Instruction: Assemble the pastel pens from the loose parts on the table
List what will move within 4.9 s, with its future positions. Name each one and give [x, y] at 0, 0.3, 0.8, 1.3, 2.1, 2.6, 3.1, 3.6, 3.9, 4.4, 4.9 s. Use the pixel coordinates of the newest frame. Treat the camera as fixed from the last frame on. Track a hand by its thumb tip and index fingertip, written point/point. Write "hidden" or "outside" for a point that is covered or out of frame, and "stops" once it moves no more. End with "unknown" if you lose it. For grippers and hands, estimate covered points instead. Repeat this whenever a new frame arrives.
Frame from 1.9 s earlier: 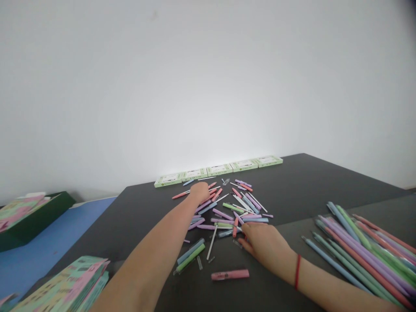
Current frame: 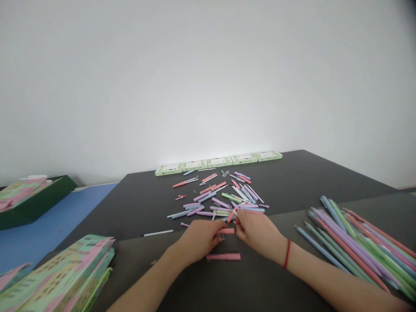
coral pen barrel: [224, 231] [223, 222] [228, 239] [243, 264] [242, 258] [239, 256] [236, 252] [237, 246] [230, 242] [234, 249] [232, 264]
white ink refill: [236, 214] [247, 229] [260, 263] [280, 242] [260, 228] [254, 233] [260, 225] [263, 233] [255, 242] [257, 244] [264, 241]
small coral pen plunger: hidden hidden hidden hidden hidden hidden hidden [245, 230] [244, 235] [242, 243] [245, 258]
left hand: [218, 239]/[223, 236] [225, 233]/[220, 235] [247, 259]/[237, 262] [247, 257]/[251, 274] [243, 250]/[251, 271] [241, 247]/[251, 258] [238, 246]/[247, 253] [239, 245]/[245, 250] [239, 241]/[243, 245] [247, 250]/[248, 258] [239, 262]/[248, 269]
right hand: [240, 223]/[236, 220] [241, 223]/[236, 228] [242, 253]/[240, 259] [258, 231]/[257, 236] [248, 224]/[246, 228] [245, 233]/[243, 240] [248, 227]/[245, 236] [247, 222]/[259, 244] [240, 228]/[244, 247] [243, 236]/[239, 232] [246, 263]/[245, 254]

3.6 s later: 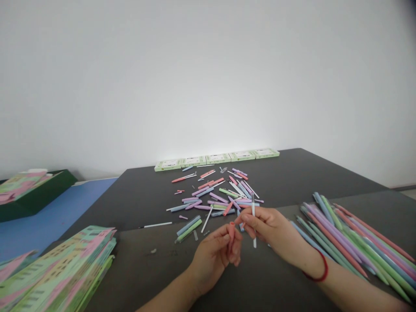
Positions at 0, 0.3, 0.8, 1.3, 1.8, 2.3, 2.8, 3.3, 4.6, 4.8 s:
coral pen barrel: [231, 237] [225, 233] [229, 240] [226, 253] [221, 242] [231, 249] [228, 247] [228, 247] [227, 239] [228, 240]
white ink refill: [254, 224] [246, 232] [247, 234] [254, 230] [247, 218] [239, 224] [254, 243] [257, 249] stops
small coral pen plunger: [239, 222] [238, 227] [236, 234] [238, 246] [237, 230] stops
left hand: [233, 236]/[239, 240] [233, 233]/[237, 236] [240, 240]/[241, 248] [233, 251]/[240, 257] [228, 239]/[233, 251] [238, 246]/[241, 259] [235, 245]/[237, 258] [235, 245]/[239, 259] [233, 238]/[238, 248] [234, 240]/[238, 249]
right hand: [241, 215]/[252, 235] [235, 220]/[238, 238] [237, 228]/[234, 224] [239, 251]/[238, 243] [241, 224]/[241, 229] [241, 229]/[238, 229] [255, 256]/[246, 249] [250, 197]/[238, 195] [248, 199]/[248, 202] [249, 203]/[248, 206]

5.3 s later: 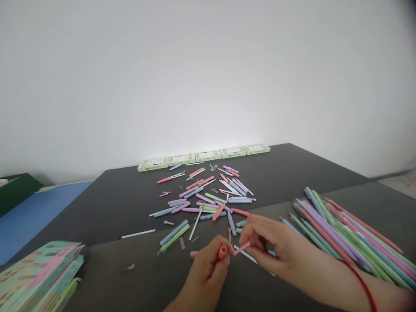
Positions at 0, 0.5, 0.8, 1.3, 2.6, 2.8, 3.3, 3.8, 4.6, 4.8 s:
coral pen barrel: [222, 252] [223, 254] [225, 253] [228, 254] [217, 244] [206, 237] [196, 233] stops
small coral pen plunger: [229, 234] [229, 234] [229, 234] [229, 234] [229, 234] [229, 234] [229, 234] [219, 244] stops
small pink pen plunger: [242, 248] [233, 248] [234, 247] [237, 251] [234, 227] [235, 228] [223, 237] [200, 254] stops
green tapered pen grip: [247, 232] [247, 232] [247, 232] [247, 232] [247, 232] [247, 232] [237, 244] hidden hidden hidden
left hand: [229, 254]/[233, 264] [229, 256]/[233, 265] [230, 254]/[235, 264] [231, 256]/[234, 271] [219, 241]/[225, 259] [209, 234]/[218, 250] [202, 231]/[207, 243] stops
right hand: [251, 247]/[247, 251] [241, 248]/[237, 255] [242, 247]/[238, 255] [241, 248]/[239, 254] [236, 215]/[235, 219] [244, 225]/[243, 226] [230, 231]/[228, 233] [221, 237]/[224, 245] stops

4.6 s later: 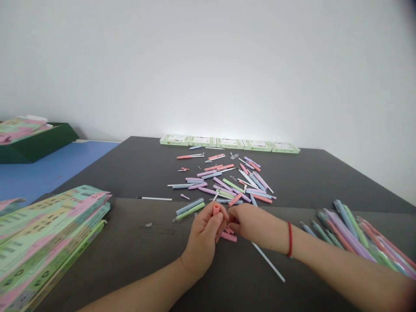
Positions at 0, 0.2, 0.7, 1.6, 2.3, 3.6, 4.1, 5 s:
coral pen barrel: [216, 210] [215, 210] [214, 211] [206, 203] [206, 204] [228, 226] stops
small pink pen plunger: [227, 231] [227, 231] [227, 231] [227, 231] [227, 231] [233, 217] [237, 218] [230, 222]
left hand: [222, 211]/[224, 226] [222, 211]/[223, 226] [221, 211]/[222, 225] [213, 204]/[214, 216] [214, 205]/[215, 217] [236, 227]/[235, 241] [238, 227]/[245, 225] [237, 226]/[239, 238]
right hand: [231, 225]/[233, 231] [232, 224]/[233, 230] [226, 223]/[231, 229] [224, 227]/[219, 231] [223, 228]/[219, 230] [236, 216]/[237, 225] [232, 224]/[224, 224] [231, 227]/[218, 218]

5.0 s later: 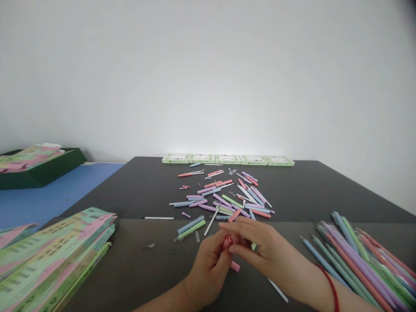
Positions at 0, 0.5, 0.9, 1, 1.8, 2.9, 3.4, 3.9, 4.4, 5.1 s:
coral pen barrel: [228, 242] [220, 239] [209, 229] [210, 228] [236, 253] [237, 254] [238, 253] [240, 248] [240, 251] [241, 260]
white ink refill: [273, 284] [273, 284] [254, 259] [256, 262] [262, 230] [267, 244] [263, 242] [256, 229] [257, 232] [268, 243]
left hand: [237, 243]/[240, 255] [221, 231]/[221, 258] [215, 220]/[210, 244] [214, 217]/[211, 243] [239, 252]/[242, 273] [240, 257]/[243, 274] [244, 253]/[246, 271] [247, 246]/[249, 260] [248, 251]/[249, 264] [246, 260]/[249, 276]
right hand: [231, 244]/[219, 236] [259, 255]/[258, 259] [257, 264]/[259, 262] [257, 266]/[258, 262] [261, 224]/[263, 232] [269, 245]/[263, 249] [266, 242]/[262, 251] [255, 220]/[255, 228] [256, 224]/[256, 231] [270, 241]/[267, 248]

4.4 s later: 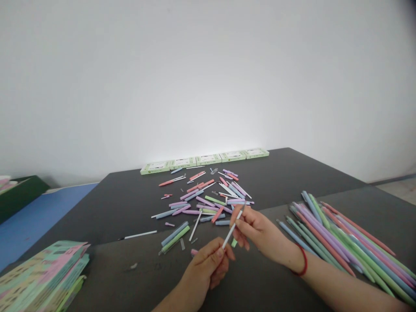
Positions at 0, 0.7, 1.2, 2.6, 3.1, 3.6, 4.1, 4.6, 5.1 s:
coral pen barrel: [221, 250] [221, 258] [221, 262] [226, 274] [224, 278] [223, 283] [223, 280] stops
white ink refill: [233, 228] [239, 237] [245, 257] [248, 259] [246, 284] [253, 288] [253, 287] [251, 288] [247, 292]
left hand: [227, 247]/[231, 260] [225, 257]/[230, 271] [229, 264]/[231, 273] [231, 281]/[239, 290] [234, 296]/[238, 288] [229, 298]/[235, 284] [230, 290]/[232, 285] [232, 288]/[231, 285] [231, 284]/[233, 280]
right hand: [232, 220]/[233, 226] [241, 234]/[240, 241] [246, 258]/[242, 270] [249, 261]/[249, 271] [250, 282]/[252, 301] [248, 294]/[252, 304] [250, 295]/[254, 306] [251, 296]/[251, 309] [249, 303]/[247, 311]

